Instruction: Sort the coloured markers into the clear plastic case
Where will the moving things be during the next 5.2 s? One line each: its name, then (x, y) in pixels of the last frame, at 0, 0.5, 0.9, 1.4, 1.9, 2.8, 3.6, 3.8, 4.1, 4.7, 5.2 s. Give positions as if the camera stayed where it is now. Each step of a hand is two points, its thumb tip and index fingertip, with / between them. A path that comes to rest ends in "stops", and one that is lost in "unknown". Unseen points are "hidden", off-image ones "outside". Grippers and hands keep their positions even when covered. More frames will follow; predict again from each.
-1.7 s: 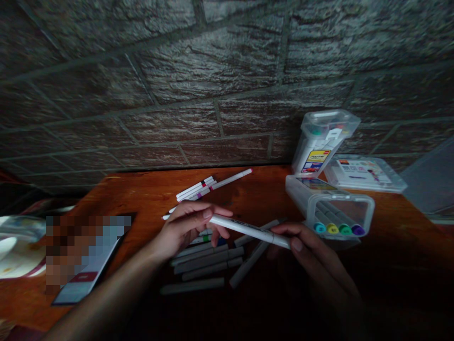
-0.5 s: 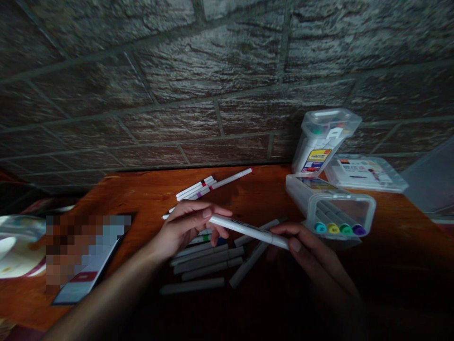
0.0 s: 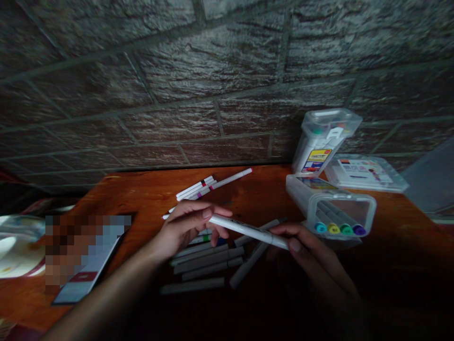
white marker with purple ends: (250, 231) (250, 231) (250, 231) (250, 231) (250, 232) (255, 233) (250, 241) (251, 237) (253, 237) stops
left hand: (216, 211)/(232, 214) (216, 210)/(233, 214) (216, 212)/(233, 214) (215, 211)/(233, 214) (217, 212)/(233, 214) (229, 227)/(236, 222) (233, 237)/(233, 234) (233, 233)/(235, 229) (233, 232)/(237, 229) (235, 240)/(238, 233) (233, 238)/(240, 229)
right hand: (287, 233)/(269, 236) (287, 234)/(269, 237) (285, 235)/(268, 237) (287, 236)/(269, 237) (287, 235)/(270, 237) (275, 240)/(266, 230) (263, 245)/(255, 249) (269, 240)/(259, 242) (271, 238)/(260, 242) (269, 241)/(263, 242) (275, 239)/(267, 238)

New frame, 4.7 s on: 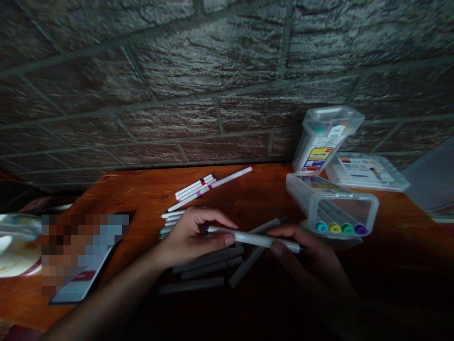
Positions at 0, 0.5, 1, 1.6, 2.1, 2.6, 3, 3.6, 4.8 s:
white marker with purple ends: (254, 239) (255, 238) (256, 239) (258, 235) (256, 233) stops
left hand: (235, 239)/(238, 232) (232, 237)/(240, 228) (235, 237)/(241, 228) (230, 227)/(241, 222) (225, 219)/(238, 219) (223, 214)/(236, 214) (221, 210)/(237, 211) (217, 208)/(234, 208) (226, 219)/(236, 215)
right hand: (269, 240)/(263, 241) (276, 238)/(268, 238) (270, 242)/(267, 242) (278, 236)/(268, 236) (282, 234)/(268, 234) (285, 233)/(269, 232) (290, 232)/(269, 232) (292, 232)/(272, 232) (284, 234)/(266, 228)

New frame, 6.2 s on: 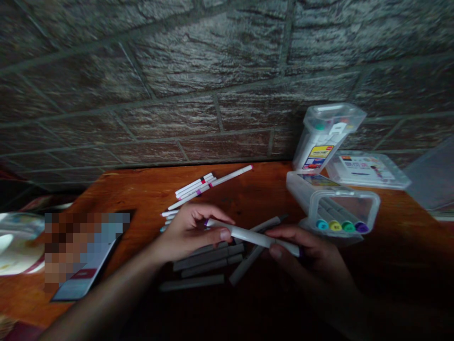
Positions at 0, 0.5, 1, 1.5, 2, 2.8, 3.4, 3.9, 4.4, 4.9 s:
left hand: (234, 235)/(236, 229) (231, 228)/(238, 224) (223, 213)/(237, 213) (219, 208)/(236, 210) (218, 205)/(238, 209) (218, 206)/(236, 212) (232, 231)/(236, 220) (232, 233)/(235, 225) (230, 230)/(236, 224) (233, 232)/(236, 225)
right hand: (267, 245)/(261, 242) (269, 242)/(260, 238) (281, 231)/(266, 231) (286, 231)/(267, 231) (290, 230)/(270, 229) (285, 227)/(268, 235) (265, 243)/(263, 237) (266, 242)/(263, 241) stops

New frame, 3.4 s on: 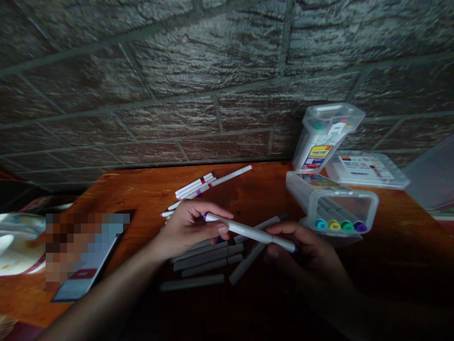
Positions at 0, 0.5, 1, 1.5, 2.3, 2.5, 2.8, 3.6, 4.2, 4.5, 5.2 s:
left hand: (231, 231)/(236, 220) (231, 233)/(235, 225) (229, 230)/(235, 223) (233, 231)/(236, 225) (231, 236)/(234, 226) (233, 233)/(236, 225) (232, 232)/(238, 224) (228, 229)/(238, 223) (221, 219)/(236, 215) (216, 217)/(235, 216) (209, 207)/(232, 213)
right hand: (265, 243)/(263, 237) (266, 241)/(262, 241) (265, 243)/(262, 241) (265, 243)/(263, 243) (263, 246)/(263, 245) (267, 240)/(266, 239) (271, 240)/(266, 239) (278, 235)/(268, 236) (289, 228)/(271, 229) (291, 229)/(272, 230) (293, 229)/(272, 233)

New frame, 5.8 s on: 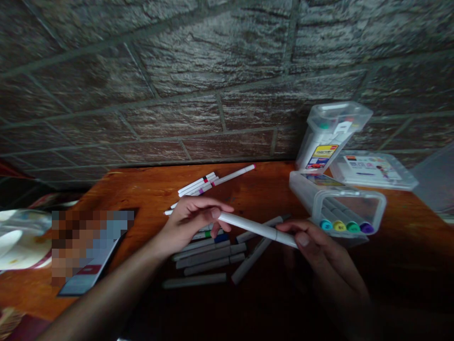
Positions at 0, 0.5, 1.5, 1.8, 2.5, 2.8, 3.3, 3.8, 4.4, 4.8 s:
left hand: (224, 211)/(234, 210) (234, 230)/(238, 219) (234, 240)/(236, 228) (231, 238)/(237, 226) (227, 216)/(237, 213) (221, 206)/(235, 207) (218, 202)/(234, 205) (217, 198)/(233, 204) (233, 220)/(237, 217) (233, 221)/(237, 216)
right hand: (293, 227)/(275, 232) (275, 237)/(271, 238) (269, 244)/(271, 245) (268, 242)/(269, 245) (278, 235)/(267, 236) (284, 230)/(267, 231) (287, 229)/(269, 229) (286, 232)/(270, 230) (276, 234)/(267, 234) (267, 239)/(263, 240)

